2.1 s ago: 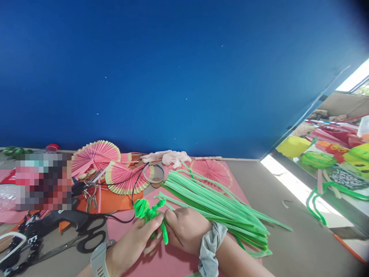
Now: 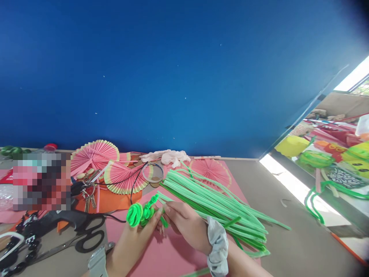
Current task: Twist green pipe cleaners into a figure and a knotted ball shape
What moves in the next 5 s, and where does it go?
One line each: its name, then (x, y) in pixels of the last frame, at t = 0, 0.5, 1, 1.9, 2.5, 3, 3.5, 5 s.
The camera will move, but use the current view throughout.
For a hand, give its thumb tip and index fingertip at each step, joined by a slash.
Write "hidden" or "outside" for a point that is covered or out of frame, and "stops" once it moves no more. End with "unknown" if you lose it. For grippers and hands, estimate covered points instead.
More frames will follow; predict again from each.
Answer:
left hand: (149, 225)/(166, 211) (151, 224)/(158, 208) unknown
right hand: (165, 205)/(171, 223) (163, 219)/(161, 220) (165, 221)/(163, 221) (170, 227)/(164, 224) (167, 226)/(163, 226) (167, 224)/(162, 224) (167, 206)/(168, 224) (170, 212)/(164, 209)

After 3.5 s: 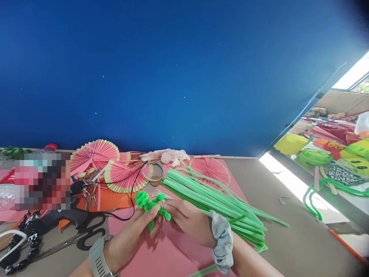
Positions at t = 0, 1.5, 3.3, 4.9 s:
right hand: (167, 204)/(168, 221) (170, 210)/(164, 207) (172, 211)/(168, 216) (177, 204)/(173, 209)

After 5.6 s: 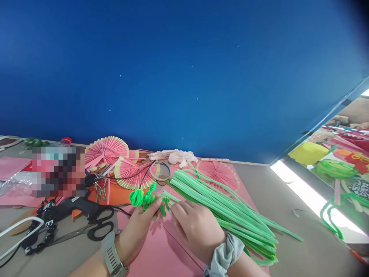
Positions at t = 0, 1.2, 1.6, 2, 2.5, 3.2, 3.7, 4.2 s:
green pipe cleaner figure: (148, 201) (149, 203) (155, 211) (153, 205) (156, 214) (154, 210) (153, 203) (153, 202)
left hand: (157, 199)/(161, 200) (165, 212)/(164, 215) (169, 218)/(164, 228) (169, 206)/(167, 213) (171, 220)/(172, 217) (168, 213)/(167, 224) (165, 207)/(170, 214) (162, 204)/(165, 215)
right hand: (175, 215)/(172, 216) (178, 209)/(174, 212) (173, 213)/(173, 221) (175, 211)/(170, 213) (177, 209)/(177, 219) (175, 218)/(176, 225) (183, 205)/(176, 201) (180, 209)/(179, 211)

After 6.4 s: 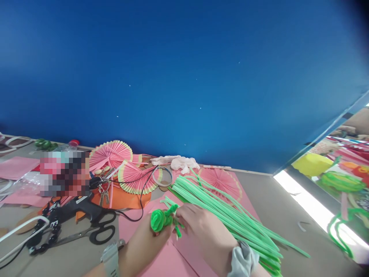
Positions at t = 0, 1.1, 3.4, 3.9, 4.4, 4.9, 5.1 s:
green pipe cleaner figure: (164, 220) (162, 216) (153, 207) (157, 207) (154, 206) (158, 206) (158, 206)
left hand: (172, 223)/(174, 228) (167, 221)/(173, 217) (164, 208)/(167, 212) (165, 208)/(164, 221) (167, 211)/(166, 220) (167, 210)/(168, 212) (168, 210)/(169, 215)
right hand: (184, 218)/(178, 225) (182, 221)/(173, 221) (177, 217)/(173, 212) (178, 217)/(171, 212) (176, 216)/(171, 213) (179, 213)/(175, 212) (180, 215)/(175, 213)

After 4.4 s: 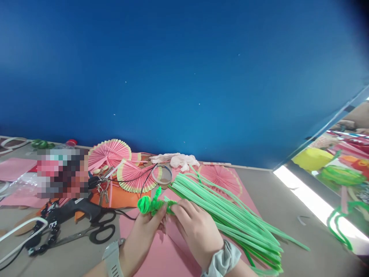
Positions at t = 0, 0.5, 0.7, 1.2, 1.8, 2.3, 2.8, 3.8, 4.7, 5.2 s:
left hand: (167, 209)/(166, 218) (167, 209)/(168, 210) (168, 208)/(169, 214) (168, 210)/(170, 220) (164, 203)/(168, 212) (167, 210)/(165, 220) (165, 205)/(165, 213) (168, 208)/(166, 226) (170, 211)/(167, 221) (171, 211)/(168, 225)
right hand: (177, 214)/(171, 212) (179, 211)/(175, 210) (180, 213)/(175, 211) (176, 208)/(175, 216) (178, 205)/(177, 210) (175, 215)/(172, 221) (174, 221)/(168, 219) (174, 210)/(173, 212) (179, 207)/(177, 216) (176, 206)/(179, 219)

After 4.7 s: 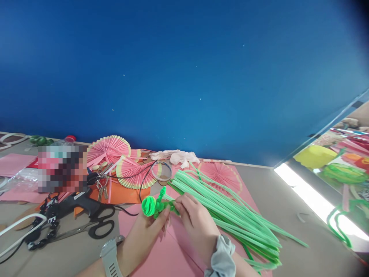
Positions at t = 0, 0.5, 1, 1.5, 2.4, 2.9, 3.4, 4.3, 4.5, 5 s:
green pipe cleaner figure: (157, 206) (157, 205) (155, 205) (151, 200) (157, 205) (155, 202) (156, 204) (173, 226) stops
right hand: (177, 203)/(176, 212) (175, 203)/(178, 215) (175, 197)/(179, 214) (174, 221)/(167, 216) (180, 206)/(176, 202) (179, 205)/(174, 202) (177, 204)/(177, 210) (184, 218)/(184, 220) (190, 213)/(186, 217) (188, 212)/(187, 216)

